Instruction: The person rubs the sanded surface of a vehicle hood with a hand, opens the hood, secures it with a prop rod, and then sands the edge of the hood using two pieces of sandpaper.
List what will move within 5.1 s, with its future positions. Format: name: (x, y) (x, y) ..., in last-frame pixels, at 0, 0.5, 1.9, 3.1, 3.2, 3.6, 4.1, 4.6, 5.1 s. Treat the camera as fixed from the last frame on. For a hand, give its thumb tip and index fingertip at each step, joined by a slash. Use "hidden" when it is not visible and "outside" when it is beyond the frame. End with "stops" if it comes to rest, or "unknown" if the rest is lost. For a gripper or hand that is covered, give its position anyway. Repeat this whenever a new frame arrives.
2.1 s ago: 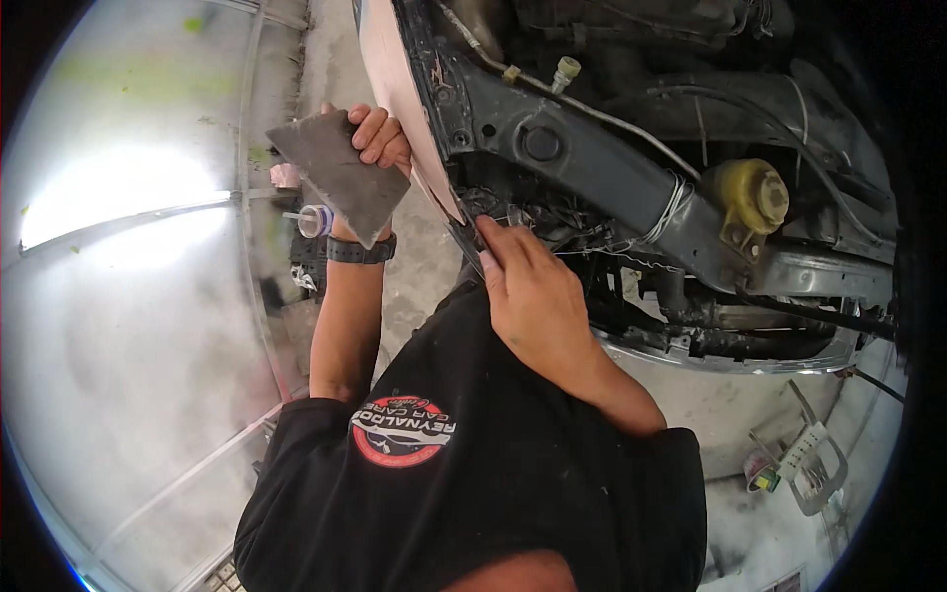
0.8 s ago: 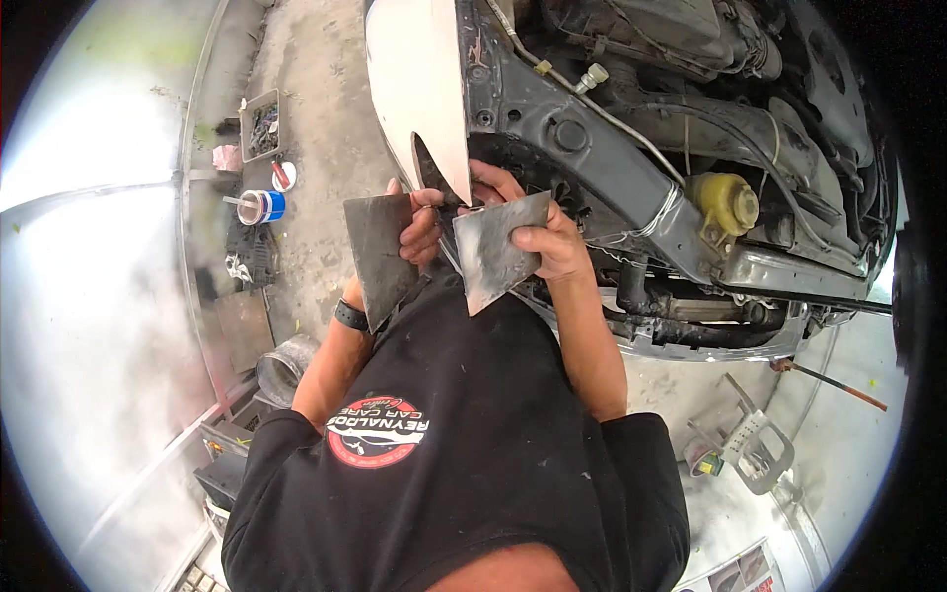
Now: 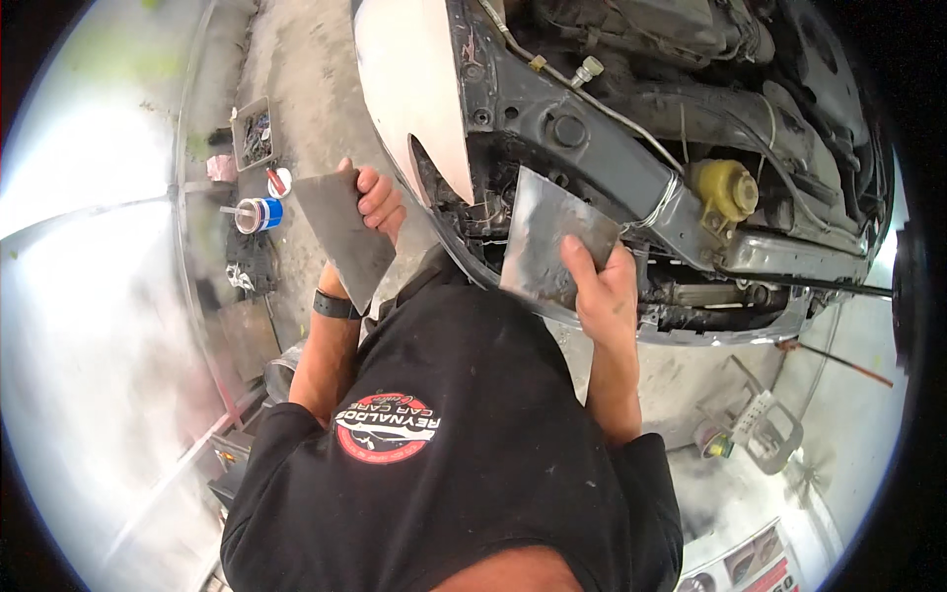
large metal putty spreader: (346, 232) (347, 152) (345, 153) (346, 154) (345, 153) (351, 150) (358, 160) (376, 173) (521, 155)
small black-handled putty spreader: (553, 241) (521, 181) (467, 116) (490, 134) (488, 140) (465, 86) (463, 61) (562, 59) (578, 219)
left hand: (343, 162)/(360, 187) (359, 70)/(377, 92) (347, 70)/(376, 94) (344, 74)/(376, 96) (345, 73)/(377, 95) (352, 76)/(381, 97) (361, 81)/(386, 107) (342, 90)/(375, 109) (435, 81)/(467, 96)
right hand: (571, 238)/(556, 225) (531, 191)/(528, 165) (485, 124)/(474, 99) (501, 147)/(492, 119) (496, 158)/(487, 128) (472, 128)/(467, 79) (469, 74)/(465, 43) (570, 33)/(574, 25) (590, 228)/(581, 196)

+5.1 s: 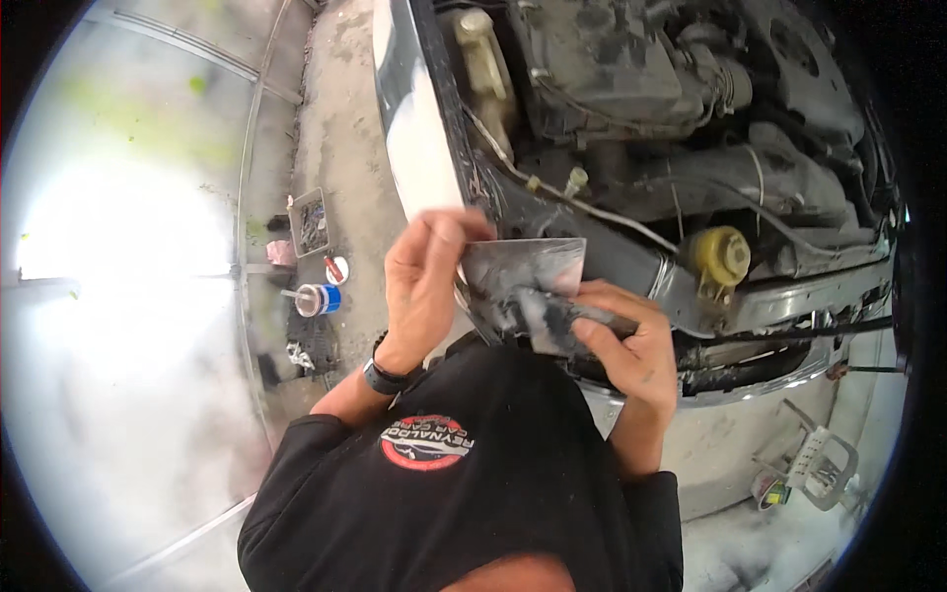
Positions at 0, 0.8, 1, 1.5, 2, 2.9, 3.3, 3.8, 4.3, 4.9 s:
large metal putty spreader: (518, 277) (616, 317) (604, 311) (563, 319) (562, 328) (604, 326) (605, 328) (609, 323) (510, 362) (405, 399)
small black-handled putty spreader: (570, 321) (639, 364) (634, 360) (608, 361) (606, 370) (635, 373) (636, 374) (638, 371) (551, 391) (509, 371)
left hand: (447, 224)/(474, 231) (451, 167)/(406, 121) (485, 273)/(434, 224) (438, 437)/(460, 380) (463, 191)/(394, 132) (483, 395)/(505, 344) (438, 194)/(455, 143) (487, 404)/(496, 375) (467, 385)/(490, 332) (389, 378)/(404, 377)
right hand: (580, 328)/(572, 302) (646, 366)/(646, 348) (642, 359)/(639, 342) (612, 362)/(608, 345) (608, 376)/(604, 356) (641, 376)/(640, 355) (641, 378)/(639, 356) (645, 377)/(642, 354) (568, 403)/(558, 382) (504, 383)/(487, 353)

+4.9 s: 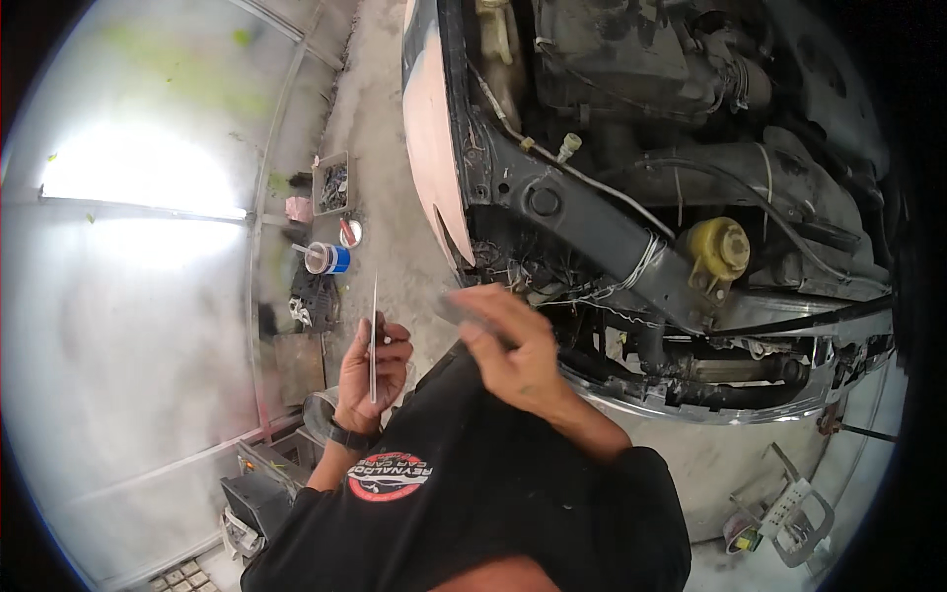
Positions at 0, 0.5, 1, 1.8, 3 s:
large metal putty spreader: (374, 343) (336, 336) (347, 278) (447, 238) (396, 130)
small black-handled putty spreader: (471, 318) (373, 342) (363, 303) (495, 164) (438, 113)
left hand: (363, 320)/(376, 321) (323, 341)/(333, 325) (324, 296)/(367, 252) (413, 224)/(434, 207) (366, 131)/(392, 144)
right hand: (464, 331)/(451, 294) (385, 347)/(366, 319) (381, 315)/(371, 292) (539, 180)/(521, 155) unknown

